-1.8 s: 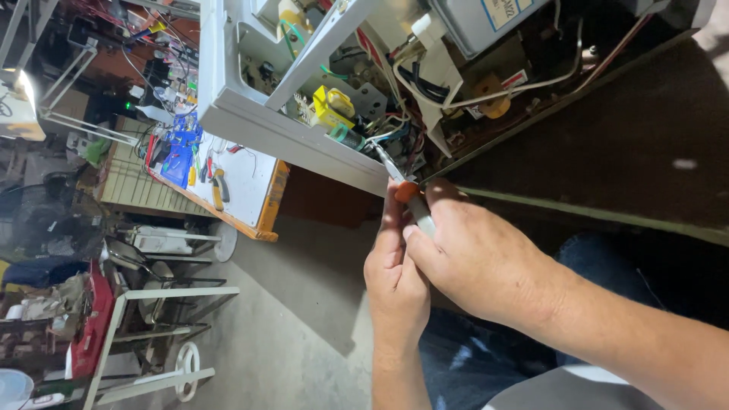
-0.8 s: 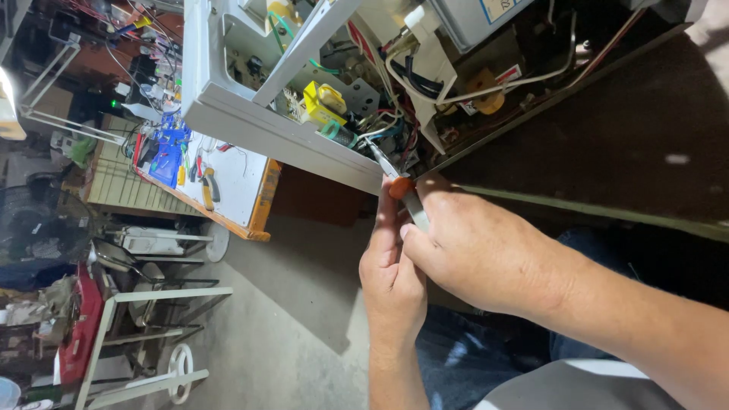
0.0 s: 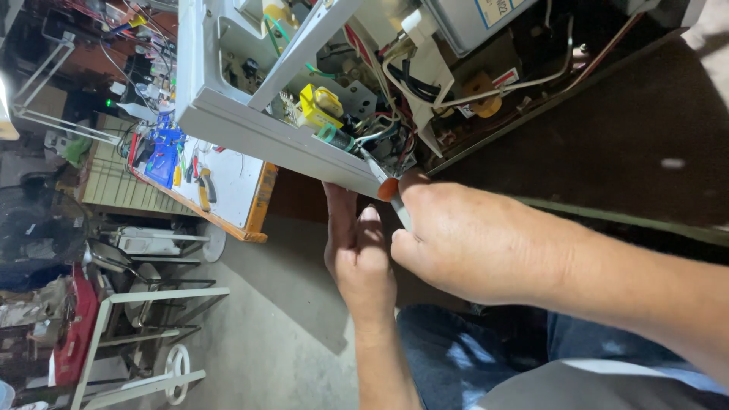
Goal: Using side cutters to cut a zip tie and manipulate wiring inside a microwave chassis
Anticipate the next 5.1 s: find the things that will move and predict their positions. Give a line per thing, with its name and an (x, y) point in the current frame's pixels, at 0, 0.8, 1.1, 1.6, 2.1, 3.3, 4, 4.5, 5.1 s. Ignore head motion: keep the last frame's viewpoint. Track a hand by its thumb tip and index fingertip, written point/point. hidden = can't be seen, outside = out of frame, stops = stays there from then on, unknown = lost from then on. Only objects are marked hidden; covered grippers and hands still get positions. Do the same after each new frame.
orange and grey long-nose pliers: (390, 189) (404, 184) (395, 184) (423, 190) (439, 211) (415, 189) (413, 188) (404, 188) (439, 181)
left hand: (370, 215)/(330, 177) (377, 220)/(327, 177) (373, 219)/(326, 178) (374, 230)/(330, 186) (422, 247)/(404, 209) (428, 232)/(405, 183) (426, 228)/(405, 181) (378, 215)/(336, 184) (392, 232)/(380, 202)
right hand: (405, 241)/(428, 244) (439, 230)/(460, 227) (416, 229)/(433, 229) (454, 236)/(472, 233) (458, 251)/(468, 239) (429, 230)/(443, 225) (433, 224)/(444, 221) (431, 231)/(445, 230) (459, 232)/(481, 228)

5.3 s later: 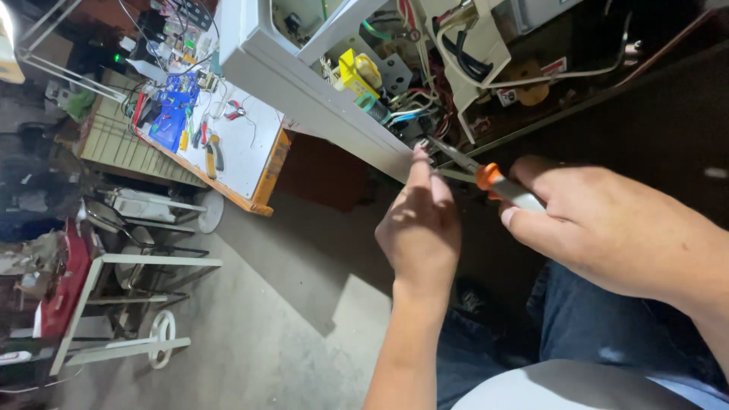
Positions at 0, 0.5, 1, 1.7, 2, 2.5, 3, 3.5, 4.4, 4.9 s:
orange and grey long-nose pliers: (489, 177) (503, 190) (494, 191) (441, 174) (450, 172) (451, 163) (437, 161) (488, 177) (464, 176) (445, 172)
left hand: (434, 179)/(422, 152) (437, 163)/(439, 158) (424, 166)/(414, 151) (416, 196)/(407, 178) (413, 195)/(400, 172) (400, 194)/(389, 173) (385, 192)/(359, 163) (399, 215)/(370, 176) (407, 218)/(386, 184) (410, 214)/(389, 183)
right hand: (506, 217)/(550, 234) (528, 232)/(556, 239) (524, 231)/(524, 224) (455, 223)/(467, 224) (468, 207)/(479, 208) (471, 198)/(482, 207) (462, 200)/(475, 207) (502, 216)/(534, 230) (481, 211)/(496, 209) (479, 230)/(491, 220)

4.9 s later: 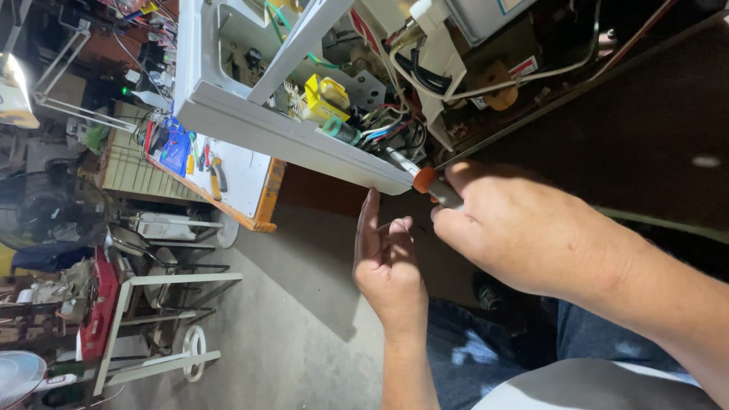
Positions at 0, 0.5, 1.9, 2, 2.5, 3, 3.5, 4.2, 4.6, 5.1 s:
orange and grey long-nose pliers: (426, 180) (426, 180) (420, 174) (417, 176) (430, 179) (472, 197) (470, 193) (476, 193) (453, 196) (443, 188)
left hand: (396, 224)/(373, 195) (392, 225)/(369, 192) (388, 213)/(358, 185) (386, 213)/(358, 184) (390, 217)/(363, 187) (422, 226)/(416, 198) (419, 227)/(414, 200) (404, 179)/(415, 176) (393, 184)/(418, 183) (365, 215)/(374, 203)
right hand: (465, 236)/(477, 225) (451, 223)/(477, 231) (451, 213)/(459, 199) (449, 215)/(454, 199) (465, 219)/(485, 217) (488, 234)/(506, 235) (486, 225)/(503, 226) (504, 233)/(518, 232) (469, 233)/(501, 243) (467, 239)/(465, 224)

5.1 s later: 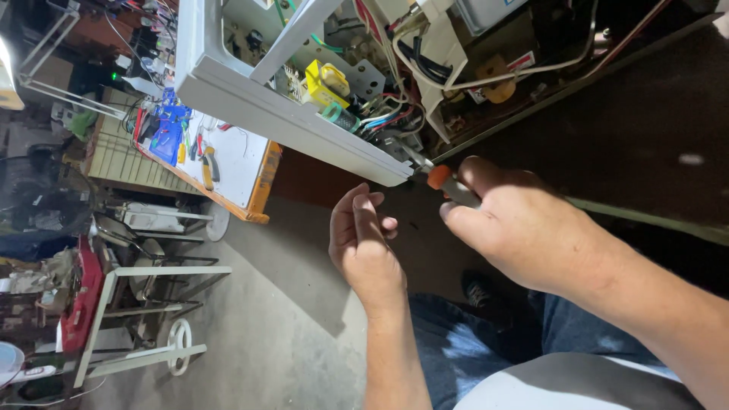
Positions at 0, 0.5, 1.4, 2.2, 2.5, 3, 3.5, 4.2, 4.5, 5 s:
orange and grey long-nose pliers: (439, 177) (430, 174) (429, 170) (411, 166) (405, 175) (429, 188) (430, 177) (483, 181) (518, 203) (568, 220)
left hand: (360, 202)/(370, 190) (367, 199)/(374, 188) (367, 194)/(363, 178) (370, 194)/(362, 180) (370, 192)/(362, 179) (390, 229)/(381, 203) (393, 249)/(387, 223) (414, 241)/(409, 203) (420, 158)/(404, 137) (383, 145)/(398, 154)
right hand: (460, 227)/(458, 213) (447, 226)/(447, 210) (442, 216)/(457, 214) (446, 216)/(465, 209) (429, 217)/(451, 221) (437, 209)/(439, 221) (456, 190)/(434, 203) (504, 201)/(486, 222) (539, 226)/(521, 240) (601, 247)/(564, 244)

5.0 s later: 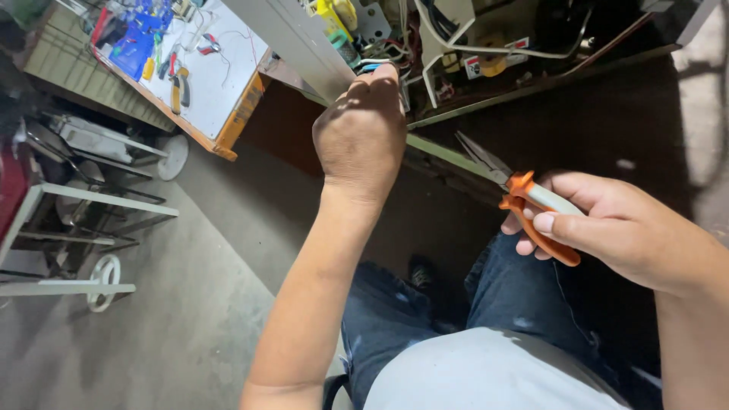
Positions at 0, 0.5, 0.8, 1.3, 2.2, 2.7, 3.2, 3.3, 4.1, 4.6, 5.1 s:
orange and grey long-nose pliers: (518, 191) (518, 185) (516, 185) (469, 155) (463, 153) (421, 148) (413, 135) (411, 135) (415, 125) (419, 117) (427, 97)
left hand: (374, 81)/(386, 94) (410, 94)/(398, 99) (393, 110)/(383, 93) (409, 124)/(408, 111) (394, 127)/(404, 111) (362, 153)/(350, 122) (369, 148)/(339, 118) (370, 149)/(339, 117) (371, 149)/(340, 115) (366, 150)/(340, 111) (364, 150)/(340, 112)
right hand: (538, 217)/(510, 213) (537, 211)/(508, 218) (529, 210)/(504, 212) (484, 189)/(474, 186) (478, 188)/(492, 185) (421, 177)/(429, 174) (413, 163)/(425, 160) (412, 163)/(424, 157) (426, 166)/(430, 165) (444, 156)/(436, 144) (457, 130)/(448, 128)

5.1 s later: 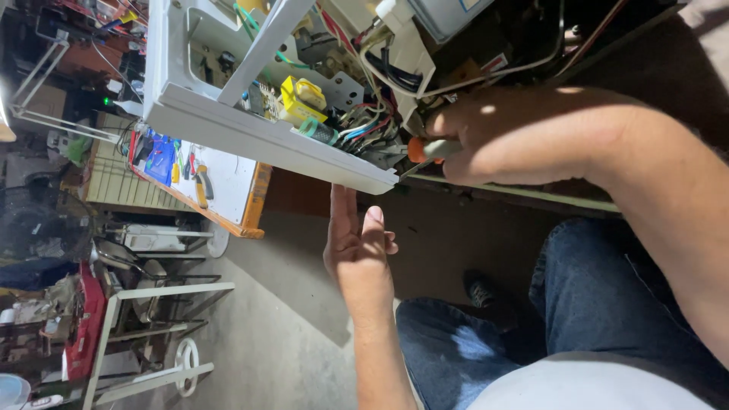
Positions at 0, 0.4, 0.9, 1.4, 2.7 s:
orange and grey long-nose pliers: (418, 150) (413, 179) (401, 181) (399, 185) outside
left hand: (374, 211)/(340, 180) (375, 209)/(340, 185) (377, 209)/(339, 184) (377, 211)/(338, 182) (427, 361)/(416, 339)
right hand: (460, 177)/(452, 172) (459, 233)/(468, 229) (416, 217)/(432, 200) (424, 225)/(429, 216) outside

